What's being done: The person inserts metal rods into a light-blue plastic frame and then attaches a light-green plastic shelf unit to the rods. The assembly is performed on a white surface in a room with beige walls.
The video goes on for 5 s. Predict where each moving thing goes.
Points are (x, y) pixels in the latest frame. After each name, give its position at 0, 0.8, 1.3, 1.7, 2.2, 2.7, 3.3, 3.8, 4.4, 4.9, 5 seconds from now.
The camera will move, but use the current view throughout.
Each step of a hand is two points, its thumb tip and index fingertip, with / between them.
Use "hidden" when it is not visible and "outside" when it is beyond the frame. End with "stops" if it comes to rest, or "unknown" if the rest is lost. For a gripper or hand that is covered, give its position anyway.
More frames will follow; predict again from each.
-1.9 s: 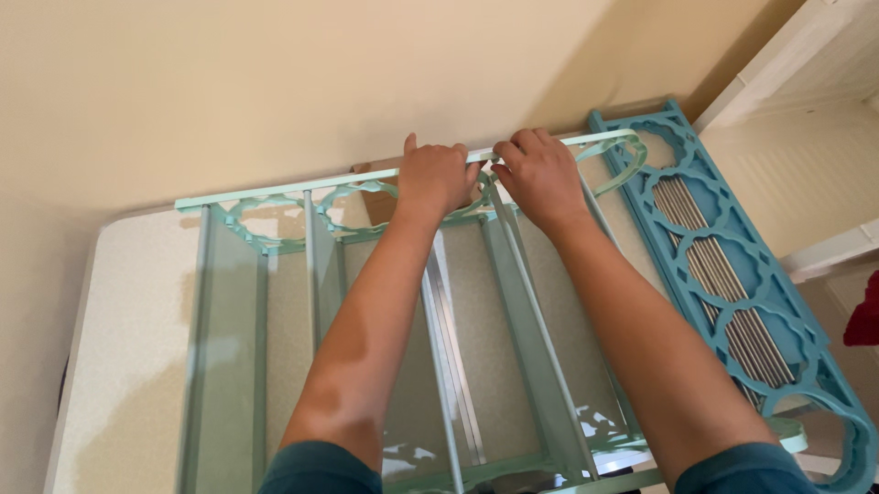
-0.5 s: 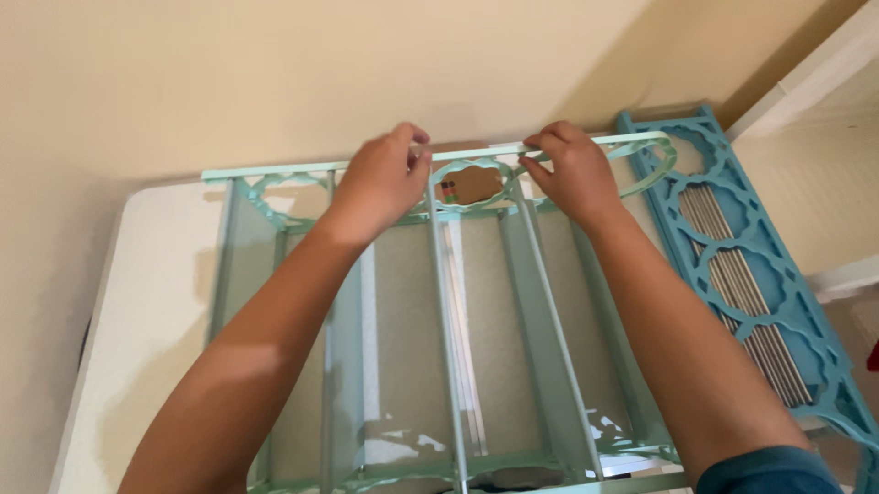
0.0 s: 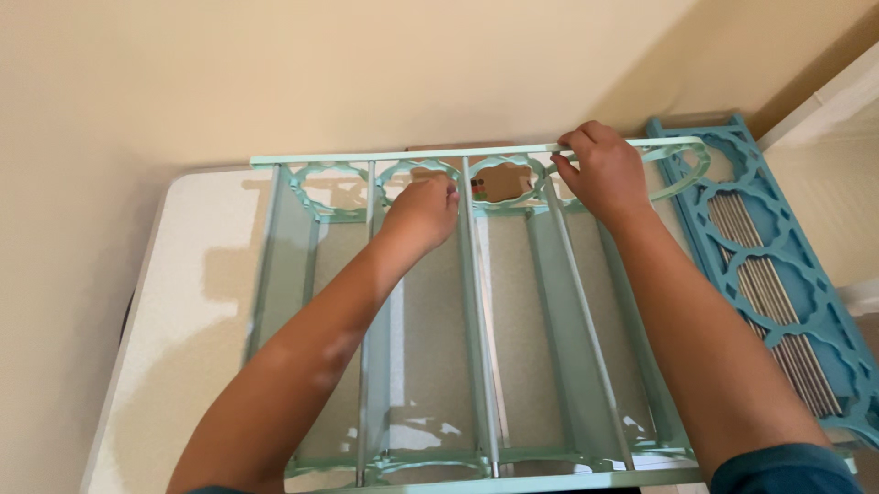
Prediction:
light-green plastic shelf rack with metal rods: (474, 305) (469, 312) (469, 313) (471, 313) (466, 311) (459, 309) (466, 309) (486, 314) (493, 319) stops
left hand: (455, 193)/(450, 196) (468, 175)/(455, 182) (468, 177)/(456, 181) (467, 177)/(453, 180) (465, 169)/(454, 176) (450, 189)/(432, 174) (402, 155)/(385, 159) (422, 171)/(417, 162) (434, 172)/(429, 172) stops
right hand: (558, 159)/(565, 146) (557, 162)/(557, 143) (564, 164)/(559, 144) (563, 166)/(553, 142) (460, 157)/(457, 152) (477, 168)/(455, 145) (437, 174)/(457, 177) (442, 164)/(457, 176) (450, 170)/(458, 181) stops

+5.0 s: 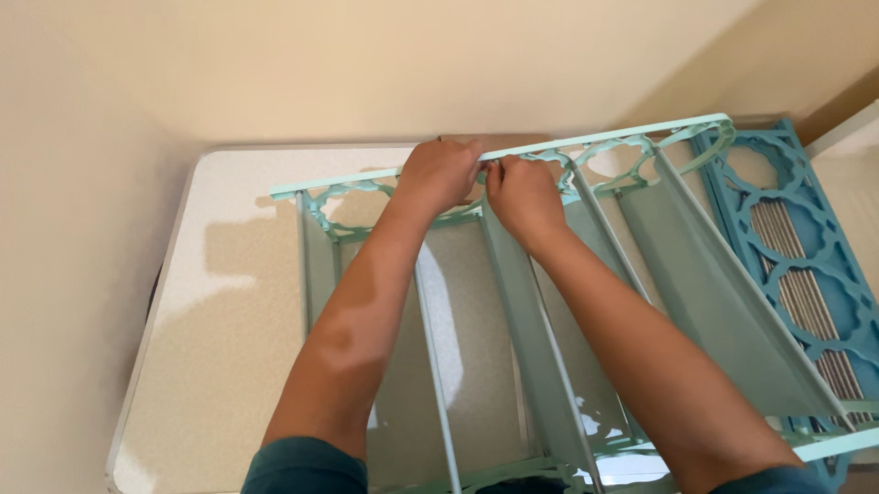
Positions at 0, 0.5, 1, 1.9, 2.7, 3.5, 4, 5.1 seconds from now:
right hand: (492, 165)/(496, 173) (505, 217)/(520, 192) (507, 220)/(519, 192) (507, 222)/(520, 195) (491, 160)/(498, 167) (492, 161)/(501, 175) (494, 162)/(502, 170) (480, 189)/(491, 204)

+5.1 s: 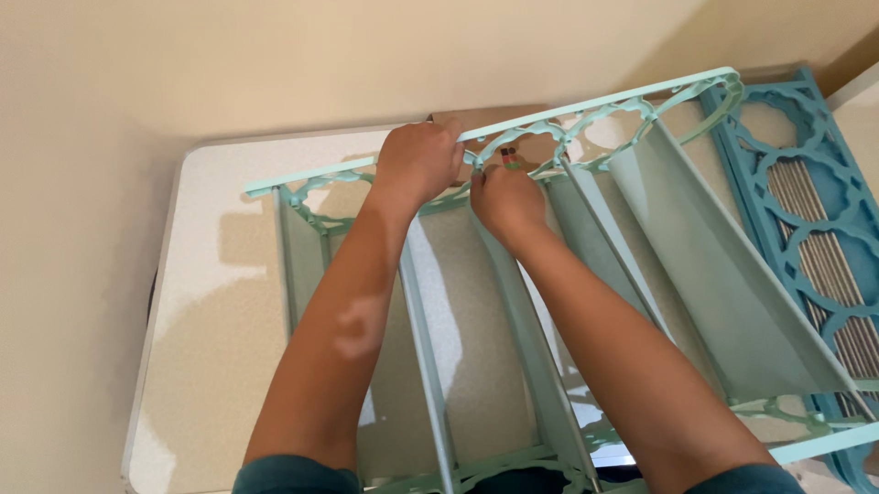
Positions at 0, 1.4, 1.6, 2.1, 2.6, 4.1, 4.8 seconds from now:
light-green plastic shelf rack with metal rods: (522, 305) (523, 305) (526, 301) (513, 306) (502, 299) stops
left hand: (457, 146)/(445, 147) (389, 194)/(415, 147) (404, 188)/(419, 143) (389, 188)/(365, 188) (379, 177)/(375, 184) (376, 193)/(372, 198) (380, 198)/(371, 200)
right hand: (475, 178)/(489, 192) (469, 179)/(483, 159) (467, 181)/(482, 162) (399, 169)/(390, 136) (372, 175)/(362, 161) (376, 167)/(369, 165) (380, 169)/(371, 166)

